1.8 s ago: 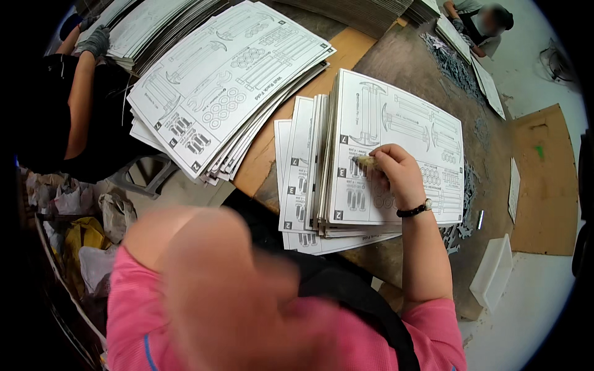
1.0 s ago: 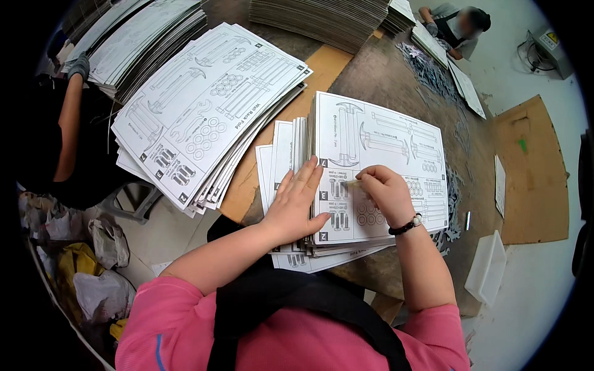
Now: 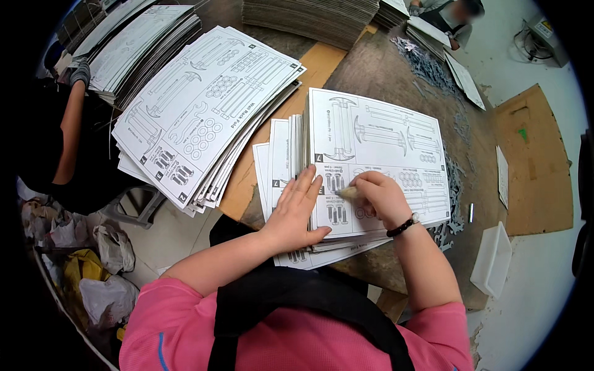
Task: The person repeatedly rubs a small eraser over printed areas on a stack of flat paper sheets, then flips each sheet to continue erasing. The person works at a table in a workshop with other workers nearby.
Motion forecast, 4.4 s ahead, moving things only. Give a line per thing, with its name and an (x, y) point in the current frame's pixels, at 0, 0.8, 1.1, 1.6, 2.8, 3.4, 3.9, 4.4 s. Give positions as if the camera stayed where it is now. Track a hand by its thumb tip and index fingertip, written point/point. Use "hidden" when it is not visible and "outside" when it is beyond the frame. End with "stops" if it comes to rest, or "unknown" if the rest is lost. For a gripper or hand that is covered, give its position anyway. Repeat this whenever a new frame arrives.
small pointed yellowish eraser tool: (349, 192) (346, 201) (345, 205) hidden (348, 223) (352, 223) (340, 255) (328, 283)
right hand: (358, 181)/(352, 185) (350, 197)/(352, 196) (358, 197)/(352, 197) (332, 217)/(338, 216) (358, 215)/(352, 216) (365, 217)/(360, 215) (342, 236)/(346, 236) (338, 283)/(334, 276)

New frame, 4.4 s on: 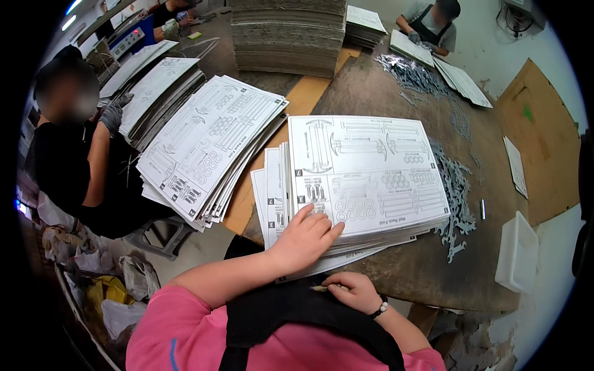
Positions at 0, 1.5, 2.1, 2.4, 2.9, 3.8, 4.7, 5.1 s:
small pointed yellowish eraser tool: (320, 288) (336, 201) (322, 188) (328, 182) (330, 188) (334, 198) (327, 213) (328, 213)
white printed diagram sheet: (368, 173) (202, 144) stops
left hand: (323, 241)/(338, 225) (313, 219)/(297, 176) (314, 224)/(296, 181) (313, 223)/(294, 179) (314, 222)/(293, 180) (312, 226)/(292, 183) (311, 233)/(293, 189) unknown
right hand: (330, 288)/(326, 282) (346, 199)/(343, 196) (325, 180)/(325, 181) (332, 178)/(332, 180) (323, 193)/(327, 192) (340, 192)/(340, 192) (335, 208)/(333, 209) (319, 217)/(325, 219)

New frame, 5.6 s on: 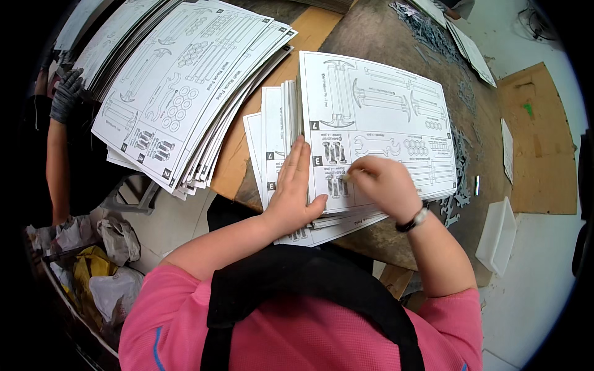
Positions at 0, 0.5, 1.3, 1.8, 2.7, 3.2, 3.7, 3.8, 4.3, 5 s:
small pointed yellowish eraser tool: (345, 177) (347, 198) (358, 195) (347, 224) (330, 260) (362, 207) (338, 148) (340, 147) (345, 140) (342, 161)
white printed diagram sheet: (381, 133) (381, 133) (381, 133) (381, 133) (195, 12) (177, 79) stops
left hand: (320, 196)/(301, 144) (329, 216)/(322, 161) (329, 212)/(323, 162) (325, 215)/(340, 182) (177, 132)/(179, 102) (310, 181)/(294, 125) (324, 181)/(298, 134) (325, 183)/(300, 135) (325, 181)/(299, 134) (323, 188)/(298, 137)
right hand: (350, 177)/(351, 175) (361, 191)/(355, 191) (367, 188)/(362, 187) (352, 234)/(350, 228) (340, 259)/(333, 253) (369, 214)/(364, 201) (351, 141)/(345, 143) (350, 137)/(345, 141) (358, 136)/(354, 137) (356, 154)/(351, 155)

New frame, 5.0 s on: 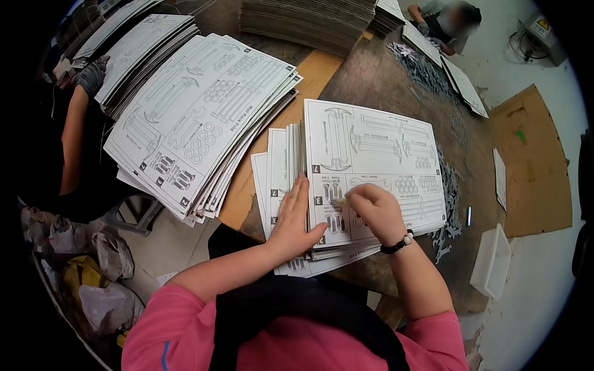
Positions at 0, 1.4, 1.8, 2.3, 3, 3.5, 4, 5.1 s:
small pointed yellowish eraser tool: (341, 201) (339, 215) (336, 215) (349, 215) (345, 232) (350, 230) (350, 230) (326, 291)
white printed diagram sheet: (378, 173) (378, 173) (378, 173) (378, 173) (378, 173) (378, 173) (378, 173) (394, 179)
right hand: (354, 196)/(349, 196) (352, 211)/(347, 209) (338, 215)/(339, 212) (359, 209)/(352, 209) (356, 227)/(351, 225) (359, 227)/(356, 224) (358, 223)/(354, 221) (335, 291)/(329, 285)

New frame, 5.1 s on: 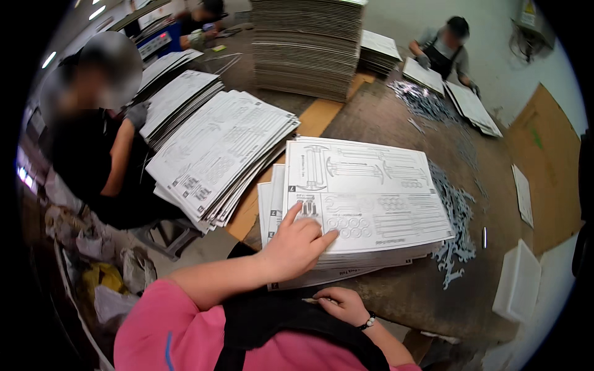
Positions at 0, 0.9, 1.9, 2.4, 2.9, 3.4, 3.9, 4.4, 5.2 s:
small pointed yellowish eraser tool: (311, 301) (332, 279) (333, 229) (333, 210) (326, 217) (330, 219) (334, 221) (322, 231) (330, 233)
white printed diagram sheet: (366, 193) (217, 151) stops
left hand: (312, 247)/(332, 231) (271, 218)/(263, 183) (314, 232)/(295, 196) (313, 232)/(295, 196) (312, 230)/(294, 195) (311, 231)/(293, 197) (311, 229)/(294, 196) (305, 239)/(290, 202) unknown
right hand: (318, 301)/(315, 296) (328, 286)/(331, 270) (312, 209)/(316, 204) (339, 202)/(338, 204) (333, 211)/(334, 211) (313, 228)/(317, 225) (341, 214)/(341, 215) (331, 226)/(331, 227) (339, 226)/(337, 227)

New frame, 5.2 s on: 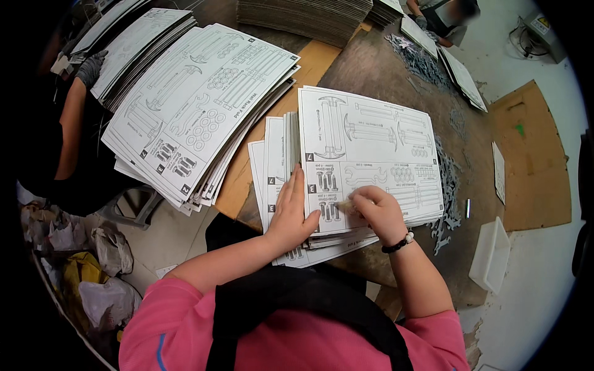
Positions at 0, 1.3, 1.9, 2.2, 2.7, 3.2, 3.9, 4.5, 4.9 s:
small pointed yellowish eraser tool: (344, 205) (343, 218) (335, 251) (331, 267) (323, 285) (325, 279) (338, 174) (343, 176) (347, 177)
white printed diagram sheet: (373, 160) (373, 160) (373, 160) (382, 165) (385, 171) (197, 73) (195, 102) stops
right hand: (356, 198)/(352, 198) (353, 215)/(352, 211) (335, 231)/(338, 233) (339, 271)/(337, 264) (331, 283)/(326, 276) (335, 279)/(330, 271) (349, 170)/(346, 168) (326, 183)/(331, 185) (358, 169)/(352, 172)

